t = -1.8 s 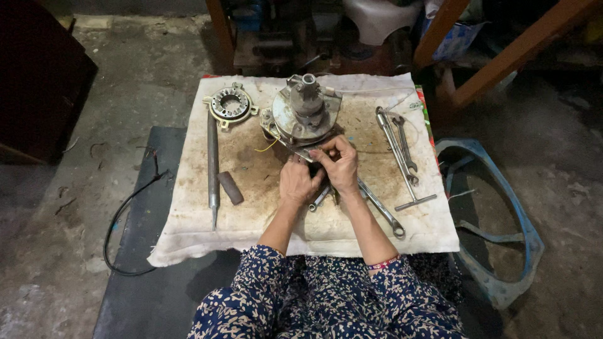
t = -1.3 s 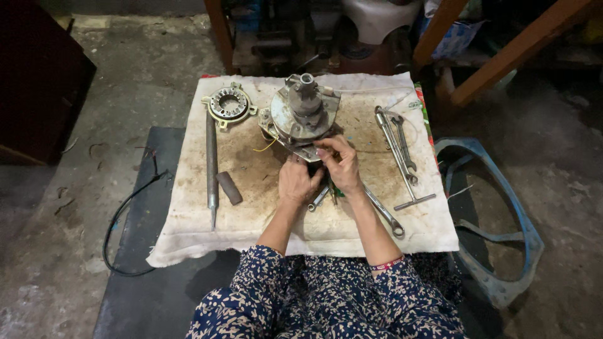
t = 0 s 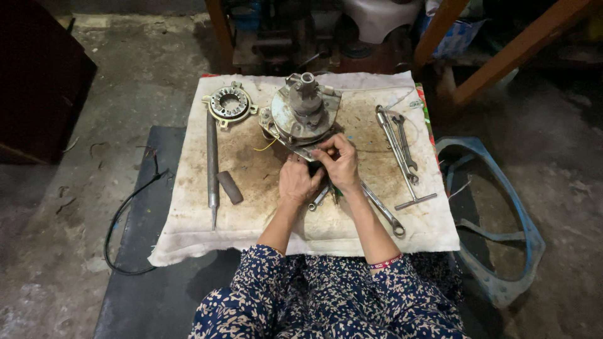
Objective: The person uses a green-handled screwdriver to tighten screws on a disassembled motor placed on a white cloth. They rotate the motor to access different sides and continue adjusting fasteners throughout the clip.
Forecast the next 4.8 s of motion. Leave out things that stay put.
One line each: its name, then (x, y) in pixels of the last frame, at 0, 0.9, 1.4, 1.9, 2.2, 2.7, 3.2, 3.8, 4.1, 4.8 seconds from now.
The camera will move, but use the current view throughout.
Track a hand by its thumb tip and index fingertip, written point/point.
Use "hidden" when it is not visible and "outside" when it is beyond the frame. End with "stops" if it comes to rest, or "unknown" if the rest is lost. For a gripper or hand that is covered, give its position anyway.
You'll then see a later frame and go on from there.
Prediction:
green-handled screwdriver: (337, 191) (337, 191) (337, 191) (337, 191) (337, 191) (337, 191) (337, 191) (337, 186) (341, 170) (350, 130)
right hand: (314, 151)/(321, 150) (314, 153)/(320, 150) (312, 155)/(319, 148) (316, 153)/(320, 150) (312, 155)/(322, 150) (311, 153)/(320, 152) (346, 139)/(347, 137) (328, 188)/(345, 165) (340, 177)/(350, 158) (357, 123)/(368, 109)

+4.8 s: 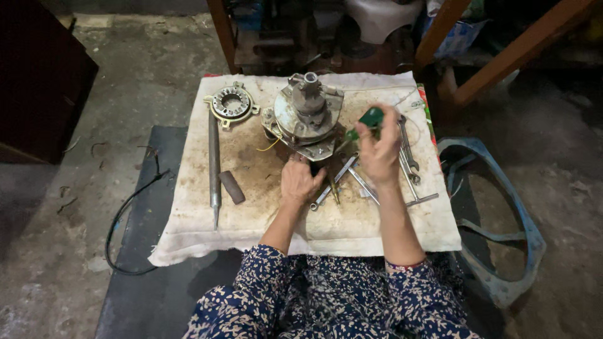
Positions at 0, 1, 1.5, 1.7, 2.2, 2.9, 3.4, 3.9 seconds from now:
green-handled screwdriver: (359, 129) (331, 115) (331, 120) (336, 119) (331, 118) (324, 121) (329, 113) (330, 115)
right hand: (360, 122)/(371, 109) (341, 108)/(354, 80) (354, 92)/(354, 76) (353, 90)/(354, 80) (327, 94)/(361, 96) (342, 96)/(340, 58) (325, 90)/(340, 64) (338, 92)/(344, 73)

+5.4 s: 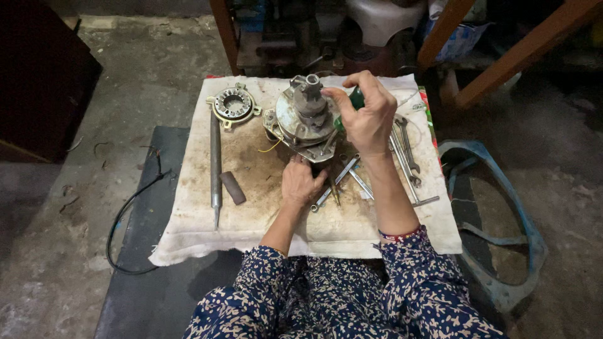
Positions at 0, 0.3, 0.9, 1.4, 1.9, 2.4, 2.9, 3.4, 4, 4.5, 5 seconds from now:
green-handled screwdriver: (345, 115) (337, 115) (339, 113) (340, 112) (343, 104) (338, 114) (338, 110) (340, 110) (338, 111) (336, 112) (339, 103)
right hand: (327, 87)/(347, 85) (342, 82)/(334, 82) (336, 77)/(341, 67) (334, 104)/(338, 82) (335, 83)/(340, 74) (329, 102)/(327, 84) (319, 86)/(337, 75) (331, 98)/(337, 81) (330, 83)/(326, 75) (328, 99)/(333, 80) (326, 81)/(333, 71)

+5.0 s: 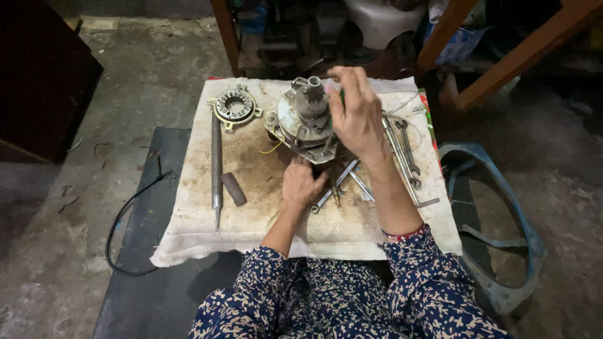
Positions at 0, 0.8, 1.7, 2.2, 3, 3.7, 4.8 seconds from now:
green-handled screwdriver: (341, 105) (343, 111) (343, 110) (340, 106) (340, 113) (334, 118) (339, 112)
left hand: (328, 173)/(312, 163) (328, 172)/(313, 160) (329, 171)/(314, 155) (327, 174)/(313, 158) (327, 173)/(313, 154) (328, 173)/(312, 157) (322, 171)/(298, 160)
right hand: (328, 83)/(334, 73) (325, 88)/(345, 85) (336, 103)/(342, 91) (329, 89)/(332, 75) (324, 96)/(339, 85) (327, 113)/(317, 95) (320, 93)/(352, 99)

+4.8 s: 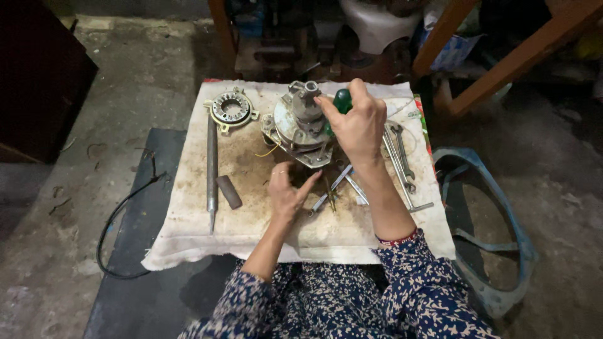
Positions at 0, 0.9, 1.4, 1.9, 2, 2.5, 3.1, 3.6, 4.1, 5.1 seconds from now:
green-handled screwdriver: (335, 115) (333, 120) (328, 131) (328, 123) (329, 118) (329, 120) stops
left hand: (318, 173)/(294, 162) (328, 143)/(323, 140) (329, 144)/(323, 132) (319, 178)/(288, 152) (318, 178)/(302, 158) (322, 179)/(311, 160) stops
right hand: (317, 95)/(349, 102) (340, 94)/(330, 102) (342, 84)/(333, 99) (318, 102)/(310, 114) (328, 88)/(305, 91) (362, 70)/(352, 73) (322, 83)/(307, 88) (339, 63)/(329, 83) (332, 73)/(316, 88) (327, 81)/(311, 92)

